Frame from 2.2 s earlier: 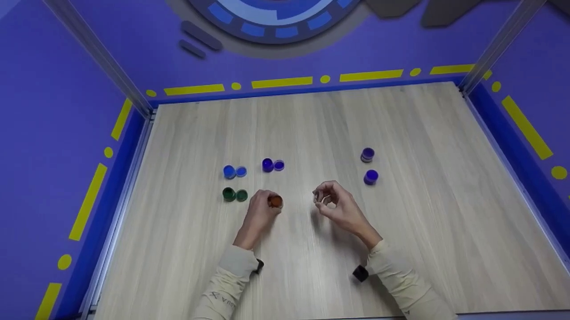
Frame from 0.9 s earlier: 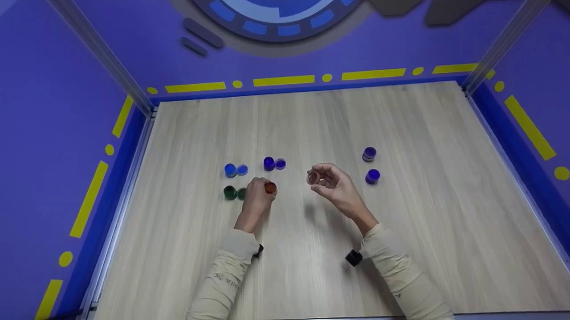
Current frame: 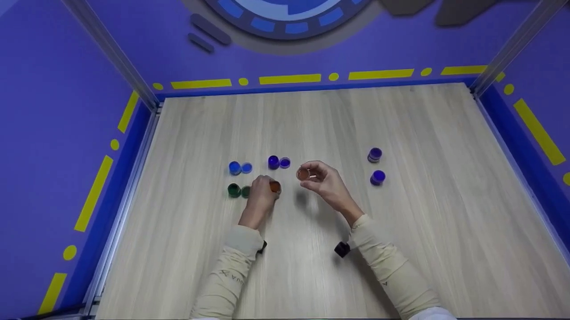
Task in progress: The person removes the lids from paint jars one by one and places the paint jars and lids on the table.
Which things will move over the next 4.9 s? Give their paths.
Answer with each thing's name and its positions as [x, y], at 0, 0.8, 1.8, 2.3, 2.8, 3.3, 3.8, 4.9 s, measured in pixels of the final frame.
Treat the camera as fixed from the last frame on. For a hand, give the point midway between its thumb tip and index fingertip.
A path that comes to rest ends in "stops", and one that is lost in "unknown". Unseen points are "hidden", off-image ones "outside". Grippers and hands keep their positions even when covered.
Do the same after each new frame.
clear lid with brown paint: [304, 174] [289, 189] stops
right hand: [304, 179] [293, 191] [290, 193] [309, 193] [352, 198] [394, 192] [394, 185] [374, 186]

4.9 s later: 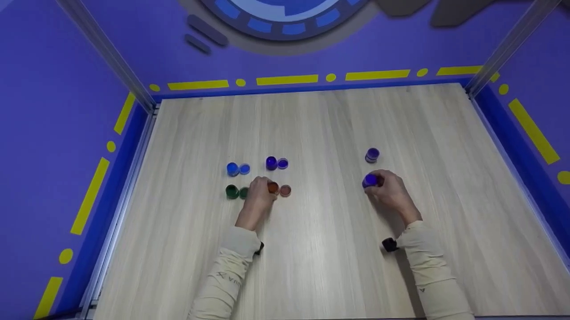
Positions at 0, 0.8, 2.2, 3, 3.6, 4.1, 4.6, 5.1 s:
blue-violet paint jar: [370, 182] [343, 202] [316, 210] [310, 213] stops
clear lid with blue-violet paint: [370, 180] [344, 198] [317, 208] [310, 211] stops
left hand: [277, 195] [278, 195] [298, 210] [313, 217] stops
right hand: [371, 186] [345, 205] [318, 215] [313, 218] stops

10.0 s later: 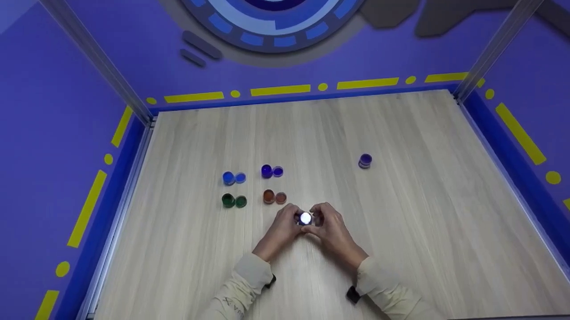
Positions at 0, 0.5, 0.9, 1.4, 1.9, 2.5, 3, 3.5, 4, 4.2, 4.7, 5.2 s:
blue-violet paint jar: [305, 220] [304, 219] [304, 219] [304, 219] [305, 219] [304, 220] [304, 220] [304, 220] [304, 220] [305, 219] [313, 209] [315, 195]
clear lid with blue-violet paint: [305, 218] [305, 218] [305, 217] [305, 218] [305, 218] [304, 218] [305, 217] [316, 209] [334, 203] [341, 203] [351, 200] [355, 195]
left hand: [309, 225] [309, 225] [308, 225] [307, 226] [309, 225] [308, 226] [306, 226] [309, 225] [309, 224] [310, 224] [318, 215] [319, 201]
right hand: [310, 224] [309, 223] [307, 223] [308, 221] [308, 224] [307, 223] [307, 222] [319, 212] [336, 208] [342, 207] [352, 204] [355, 199]

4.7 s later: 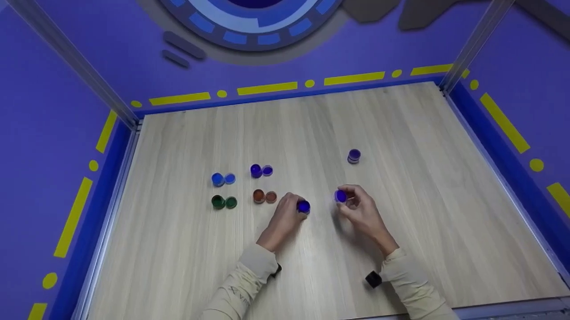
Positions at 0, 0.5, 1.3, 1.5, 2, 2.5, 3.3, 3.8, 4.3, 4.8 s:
blue-violet paint jar: [304, 207] [306, 192] [303, 168] [301, 164] stops
clear lid with blue-violet paint: [340, 196] [344, 191] [348, 181] [349, 177] [350, 162] [345, 151] [325, 144] [318, 153] [314, 160] [312, 163]
left hand: [309, 212] [310, 198] [307, 174] [306, 171] stops
right hand: [342, 200] [344, 195] [348, 183] [349, 179] [351, 165] [349, 153] [326, 148] [321, 155] [317, 162] [315, 165]

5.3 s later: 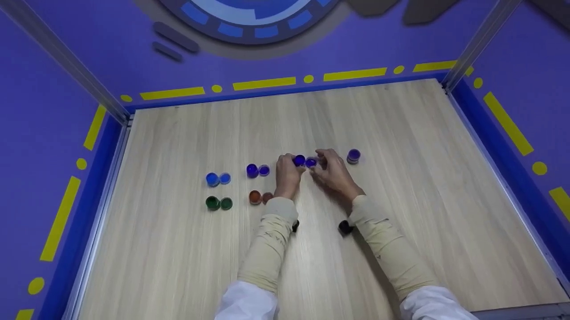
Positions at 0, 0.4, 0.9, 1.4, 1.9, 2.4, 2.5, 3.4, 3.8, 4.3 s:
dark purple paint jar with lid: [354, 156] [354, 156] [354, 156] [353, 156] [354, 158] [348, 173] [345, 177] [324, 197] [315, 204] [308, 213]
left hand: [303, 167] [304, 167] [303, 167] [303, 168] [304, 167] [304, 167] [303, 167] [303, 187] [305, 204] [306, 216]
right hand: [318, 162] [349, 148] [369, 153] [357, 159] [355, 163] [348, 177] [345, 181] [324, 200] [319, 207] [314, 215]

